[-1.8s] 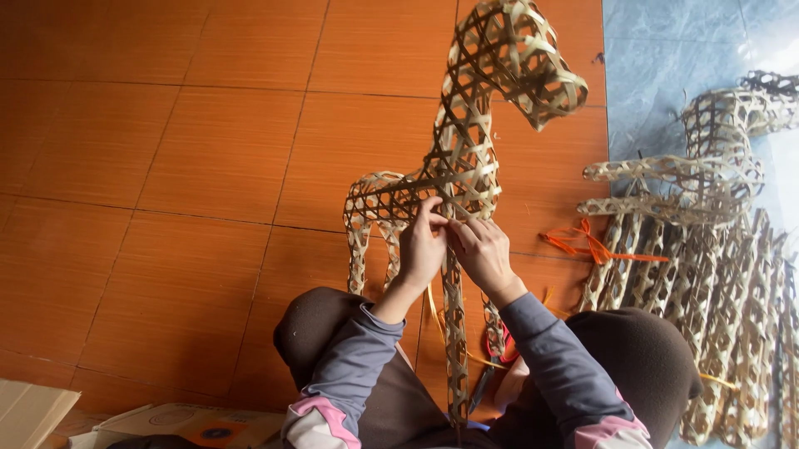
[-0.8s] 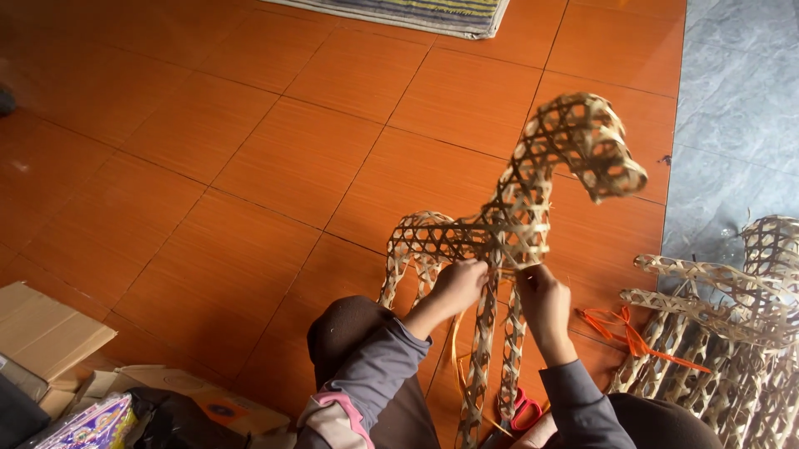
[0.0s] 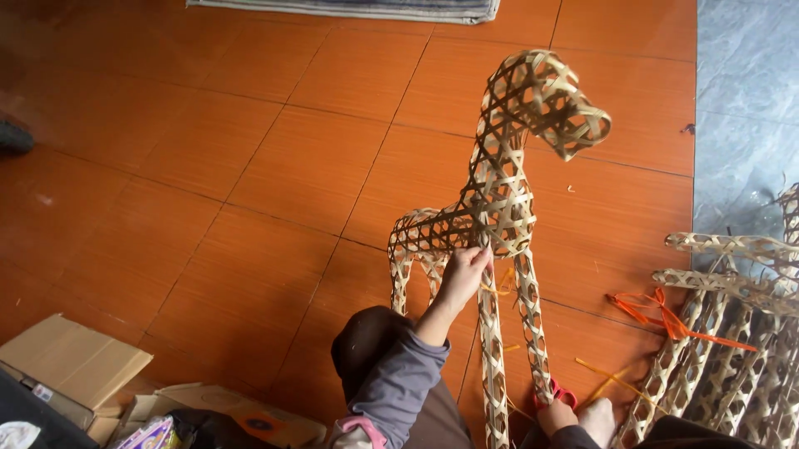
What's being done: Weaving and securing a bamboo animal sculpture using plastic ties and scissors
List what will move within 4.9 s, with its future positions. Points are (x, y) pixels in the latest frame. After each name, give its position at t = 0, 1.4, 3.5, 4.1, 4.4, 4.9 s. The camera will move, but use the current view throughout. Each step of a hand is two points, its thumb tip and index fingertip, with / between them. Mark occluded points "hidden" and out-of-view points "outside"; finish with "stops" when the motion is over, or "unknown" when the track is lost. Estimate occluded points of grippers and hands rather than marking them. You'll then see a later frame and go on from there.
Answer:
woven bamboo horse sculpture: (491, 212) (501, 215) (508, 217) (509, 221) (509, 219) (515, 215)
red-handled scissors: (553, 399) (643, 304) (772, 353) (552, 319) (521, 288) (523, 285)
left hand: (489, 253)/(490, 273) (493, 255)/(499, 271) (492, 265)/(498, 277) (494, 265)/(503, 277) (495, 267)/(502, 280) (503, 270)/(508, 282)
right hand: (544, 409)/(545, 406) (696, 304)/(699, 314) (674, 409)/(715, 389) (563, 313)/(548, 343) (533, 275)/(519, 314) (539, 273)/(526, 318)

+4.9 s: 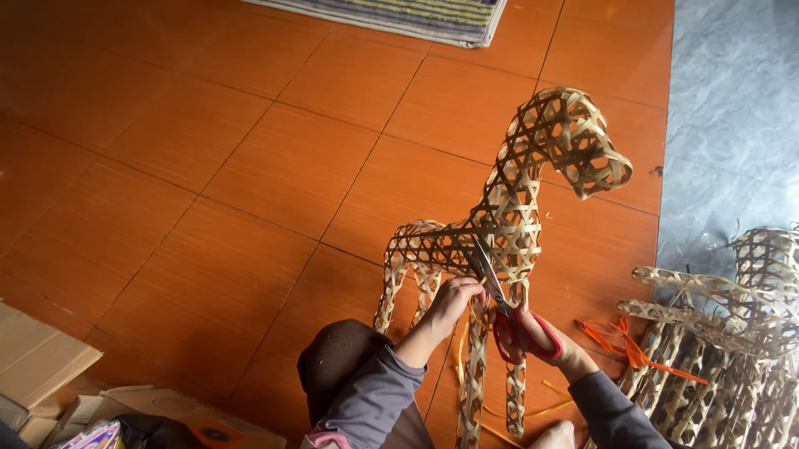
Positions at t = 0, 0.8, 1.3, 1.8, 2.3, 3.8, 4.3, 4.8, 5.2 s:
woven bamboo horse sculpture: (499, 237) (496, 237) (488, 232) (494, 236) (514, 234) (528, 231) (513, 238) (518, 238) (527, 238)
red-handled scissors: (506, 308) (499, 304) (604, 325) (594, 370) stops
yellow plastic tie: (481, 294) (482, 292) (479, 279) (484, 282) (504, 276) (522, 291) (512, 300) (529, 303) (534, 268)
left hand: (483, 289)/(486, 302) (486, 298)/(483, 303) (477, 281)/(478, 294) (483, 280)/(487, 293) (500, 281)/(514, 280) (502, 260)/(506, 243) (535, 264)/(511, 261) (532, 263)/(526, 275) (538, 265)/(540, 275)
right hand: (522, 298)/(504, 340) (516, 289)/(501, 336) (583, 312)/(585, 315) (563, 313)/(545, 324) (482, 302)/(479, 294) (504, 308)/(516, 309) (496, 316)/(501, 313) (521, 319)/(529, 311) (533, 260)/(521, 271)

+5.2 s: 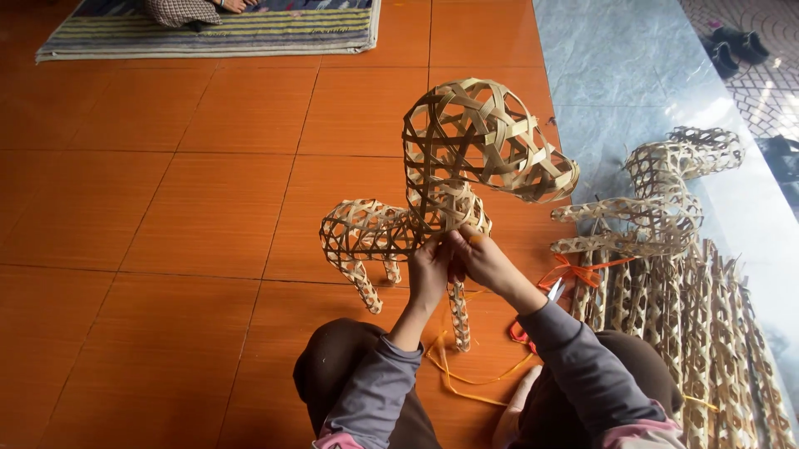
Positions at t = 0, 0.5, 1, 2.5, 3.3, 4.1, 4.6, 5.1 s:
woven bamboo horse sculpture: (439, 215) (444, 215) (442, 218) (450, 218) (456, 223) (463, 209) (462, 205) (476, 192)
yellow plastic tie: (454, 239) (482, 237) (488, 227) (475, 284) (438, 369) stops
long yellow plastic tie: hidden hidden hidden hidden hidden (478, 218) (499, 278) (497, 274)
left hand: (455, 236)/(461, 245) (453, 245)/(461, 247) (447, 253)/(454, 254) (454, 232)/(461, 228) (456, 227)/(467, 227) (471, 228)/(478, 228) (472, 223)/(483, 233) (474, 209)/(479, 198)
right hand: (451, 233)/(445, 246) (456, 230)/(457, 243) (455, 223)/(465, 238) (454, 276)/(458, 237) outside (484, 218)/(489, 216) (483, 215)/(474, 221) (491, 201)/(480, 205)

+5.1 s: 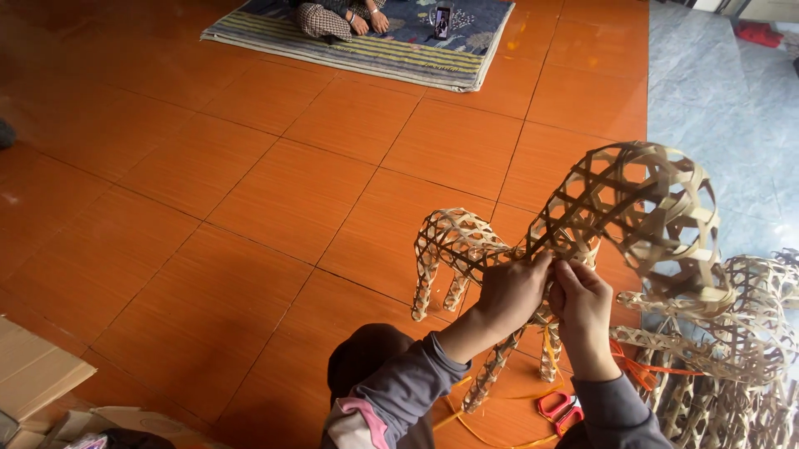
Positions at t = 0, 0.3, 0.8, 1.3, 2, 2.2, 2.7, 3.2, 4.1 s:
woven bamboo horse sculpture: (549, 249) (544, 251) (538, 254) (538, 259) (541, 262) (538, 267) (541, 266) (545, 268) (547, 278)
long yellow plastic tie: (549, 337) (540, 333) (539, 340) (550, 291) (557, 299) (531, 339) (519, 340) (531, 336) (532, 337)
left hand: (544, 265)/(551, 256) (534, 274)/(525, 280) (531, 287)/(531, 299) (549, 282)/(544, 297) (552, 309)/(557, 294) (553, 306)/(558, 297) (557, 311)/(551, 303) (559, 308)/(548, 307) (557, 312)/(548, 313)
right hand: (563, 263)/(550, 263) (550, 270)/(541, 280) (556, 271)/(545, 271) (561, 278)/(541, 281) (536, 321)/(547, 297) (564, 312)/(556, 288) (562, 312)/(557, 309) (520, 445)/(524, 448) (533, 441)/outside

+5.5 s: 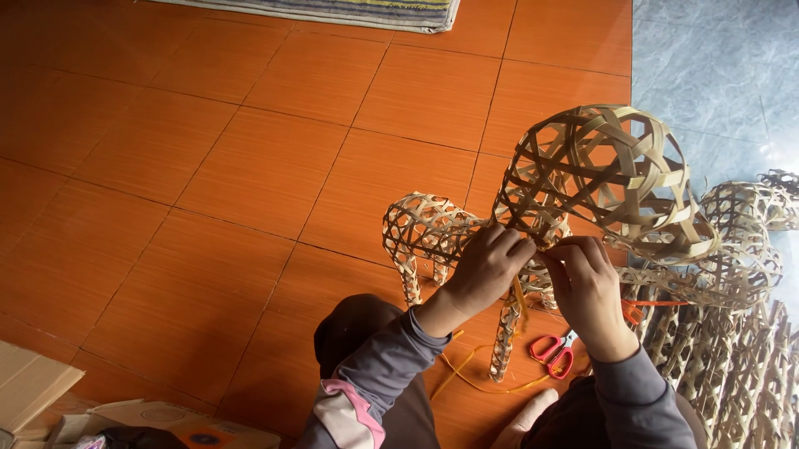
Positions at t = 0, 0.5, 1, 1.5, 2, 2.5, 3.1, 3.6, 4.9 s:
woven bamboo horse sculpture: (522, 224) (521, 230) (526, 230) (528, 226) (527, 224) (526, 237) (525, 239) (527, 236) (543, 236)
long yellow plastic tie: (519, 294) (522, 310) (515, 296) (534, 295) (571, 293) (617, 312) (608, 323) (625, 380) (663, 391)
left hand: (523, 243)/(528, 252) (545, 273)/(549, 277) (538, 261)/(547, 263) (546, 254)/(555, 262) (547, 259)/(558, 257) (543, 255)/(554, 250) (524, 260)/(527, 237) (538, 266)/(536, 256) (524, 266)/(517, 267)
right hand: (547, 253)/(551, 254) (571, 242)/(563, 248) (554, 263)/(553, 260) (557, 267)/(560, 263) (543, 273)/(545, 288) (548, 264)/(543, 258) (542, 265)/(538, 257) (540, 252)/(532, 255) (550, 365)/(558, 365)

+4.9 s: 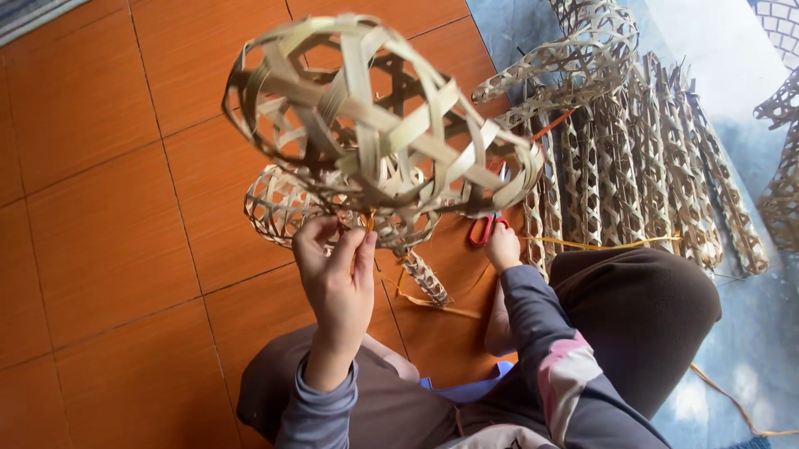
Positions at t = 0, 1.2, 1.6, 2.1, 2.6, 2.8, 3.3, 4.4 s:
woven bamboo horse sculpture: (368, 187) (352, 204) (348, 208) (345, 209) (341, 209) (342, 208) (349, 199) (337, 208)
red-handled scissors: (491, 218) (486, 275) (484, 257) (470, 301) (454, 329) (418, 291) (394, 265) (378, 316)
left hand: (369, 234)/(363, 239) (341, 226)/(339, 233) (338, 238)/(336, 247) (333, 234)/(331, 244) (328, 244)/(337, 241) (332, 242)/(337, 242) (346, 239)/(345, 240) (351, 273)/(351, 265)
right hand: (493, 237)/(499, 233) (470, 289)/(480, 286) (465, 276)/(472, 258) (460, 299)/(462, 299) (442, 358)/(458, 345) (408, 322)/(403, 306) (382, 290)/(388, 291) (364, 282)/(360, 279)

